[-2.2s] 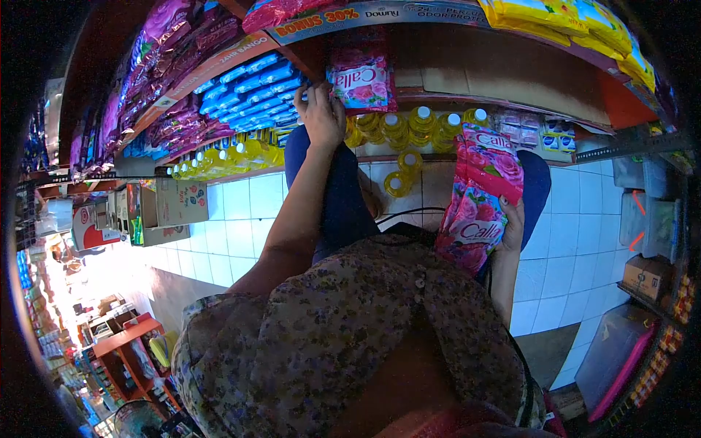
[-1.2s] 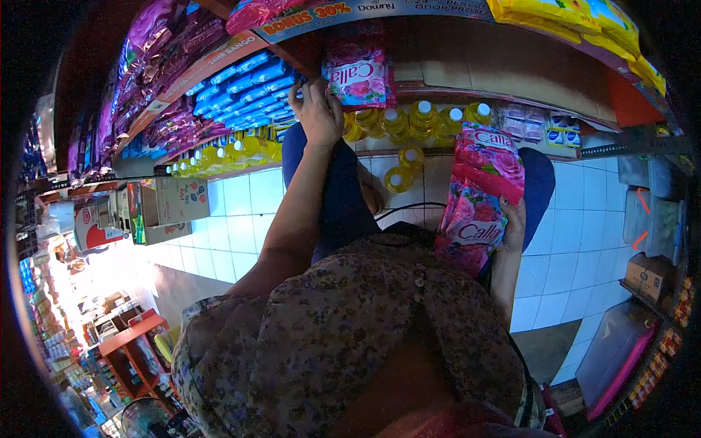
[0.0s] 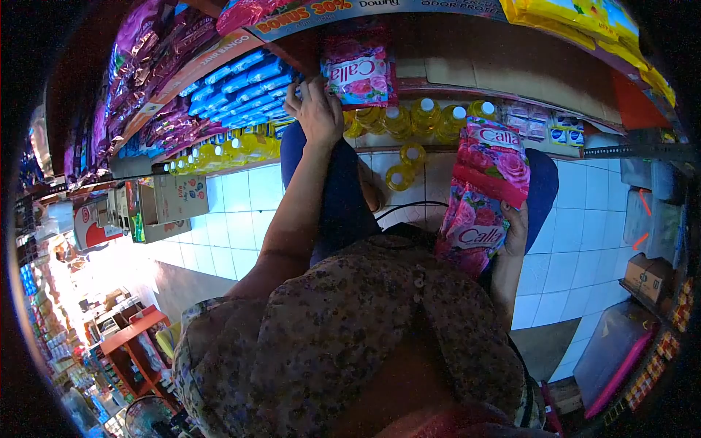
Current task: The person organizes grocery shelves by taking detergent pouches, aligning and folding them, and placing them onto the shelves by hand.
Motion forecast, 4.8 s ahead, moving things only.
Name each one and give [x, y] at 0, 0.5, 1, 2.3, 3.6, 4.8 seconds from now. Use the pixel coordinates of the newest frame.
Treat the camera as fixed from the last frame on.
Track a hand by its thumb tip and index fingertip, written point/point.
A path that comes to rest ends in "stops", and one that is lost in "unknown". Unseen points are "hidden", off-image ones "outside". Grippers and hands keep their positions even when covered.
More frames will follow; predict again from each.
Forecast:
pink Calla detergent pouch strip: [485, 195] [486, 193] [485, 196] [481, 209] [535, 204] [533, 206]
left hand: [332, 95]/[323, 79] [381, 31]/[370, 16] [406, 49]/[393, 37] [495, 162]/[490, 157] [501, 190]/[503, 181] [549, 202]/[556, 176]
right hand: [505, 207]/[509, 182] [506, 205]/[511, 183] [505, 206]/[510, 186] [499, 220]/[507, 185] [556, 225]/[556, 196] [527, 217]/[534, 188]

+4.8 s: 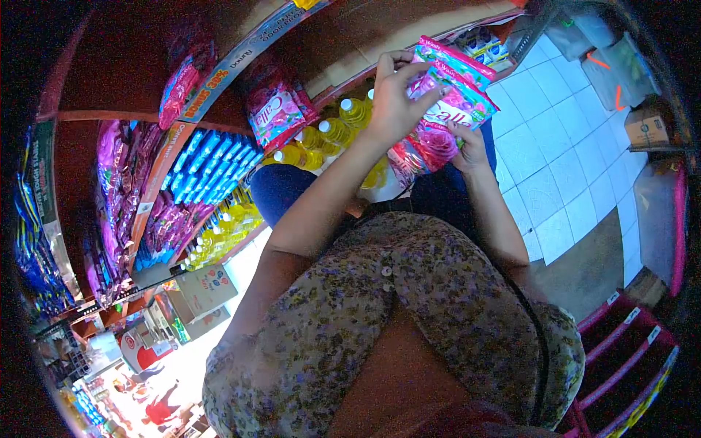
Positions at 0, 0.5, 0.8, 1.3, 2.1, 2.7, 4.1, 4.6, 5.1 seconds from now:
pink Calla detergent pouch strip: [442, 109] [432, 111] [428, 111] [424, 125] [426, 129] [424, 133] stops
left hand: [441, 92]/[429, 70] [430, 85]/[413, 75] [418, 77]/[402, 77] [426, 84]/[412, 76] [436, 109]/[422, 94] [431, 113]/[418, 100] [385, 174]/[381, 146] [379, 183]/[381, 159] [379, 179]/[376, 156]
right hand: [451, 123]/[444, 100] [474, 108]/[441, 92] [471, 105]/[440, 90] [442, 124]/[435, 102] [440, 126]/[434, 106] [438, 129]/[434, 103] [497, 106]/[465, 89] [491, 106]/[460, 91] unknown

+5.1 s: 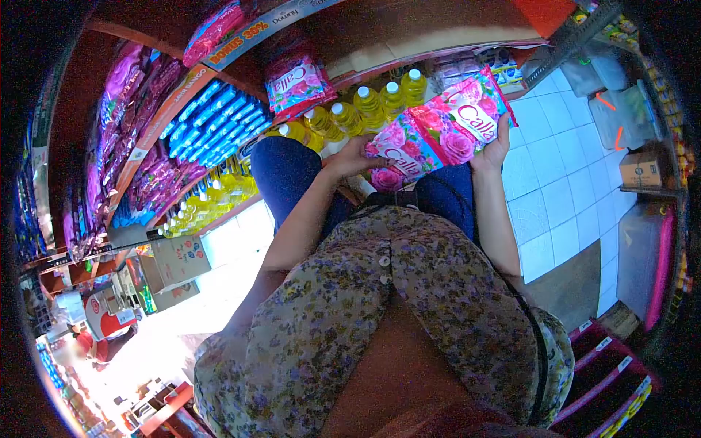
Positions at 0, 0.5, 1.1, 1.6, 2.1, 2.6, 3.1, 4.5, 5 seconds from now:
left hand: [390, 165]/[390, 143] [386, 168]/[385, 146] [386, 166]/[384, 148] [386, 166]/[383, 147] [386, 165]/[384, 147] [386, 164]/[382, 144] [384, 165]/[380, 148] [389, 161]/[386, 141] [440, 101]/[434, 74]

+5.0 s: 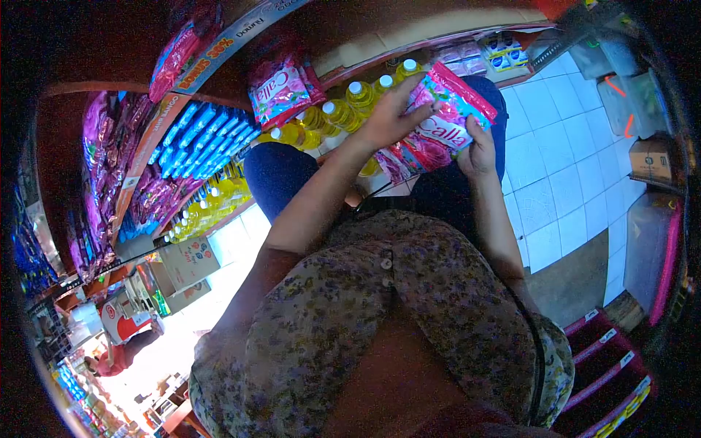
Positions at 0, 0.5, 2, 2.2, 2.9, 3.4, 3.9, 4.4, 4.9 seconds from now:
pink Calla detergent pouch strip: [436, 124] [440, 127] [285, 84] [285, 78] [260, 93] [255, 95] [268, 83] [275, 88] [274, 91]
left hand: [433, 109]/[426, 75] [449, 108]/[436, 77] [273, 102]/[254, 90] [259, 85]/[244, 80] [245, 122]/[241, 127] [291, 120]/[262, 99] [281, 101]/[258, 74] [283, 66]/[257, 65] [278, 58]/[265, 63]
right hand: [474, 113]/[460, 98] [476, 116]/[462, 100] outside [275, 23]/[282, 22] [279, 89]/[296, 70] [325, 99]/[327, 89] [349, 89]/[346, 83] [350, 107]/[352, 96] [348, 133]/[346, 120]

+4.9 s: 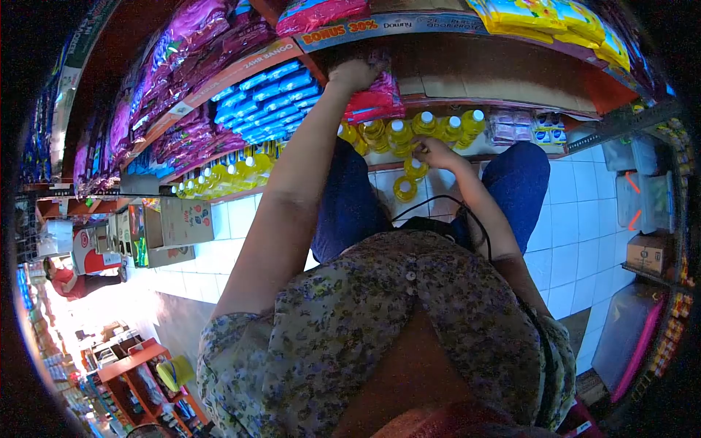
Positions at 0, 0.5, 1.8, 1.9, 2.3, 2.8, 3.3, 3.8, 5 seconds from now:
left hand: [392, 63]/[369, 61] [392, 64]/[372, 60] [375, 61]/[356, 63] [373, 60]/[352, 64] [371, 59]/[349, 59] [376, 58]/[347, 58] [373, 58]/[352, 56] [367, 65]/[349, 63] [373, 58]/[353, 55]
right hand: [413, 155]/[413, 143] [424, 131]/[424, 125] [412, 164]/[409, 155] [413, 165]/[411, 156] [407, 155]/[403, 150] [405, 155]/[401, 152] [412, 158]/[409, 154] [410, 158]/[407, 154] [406, 159]/[402, 157]

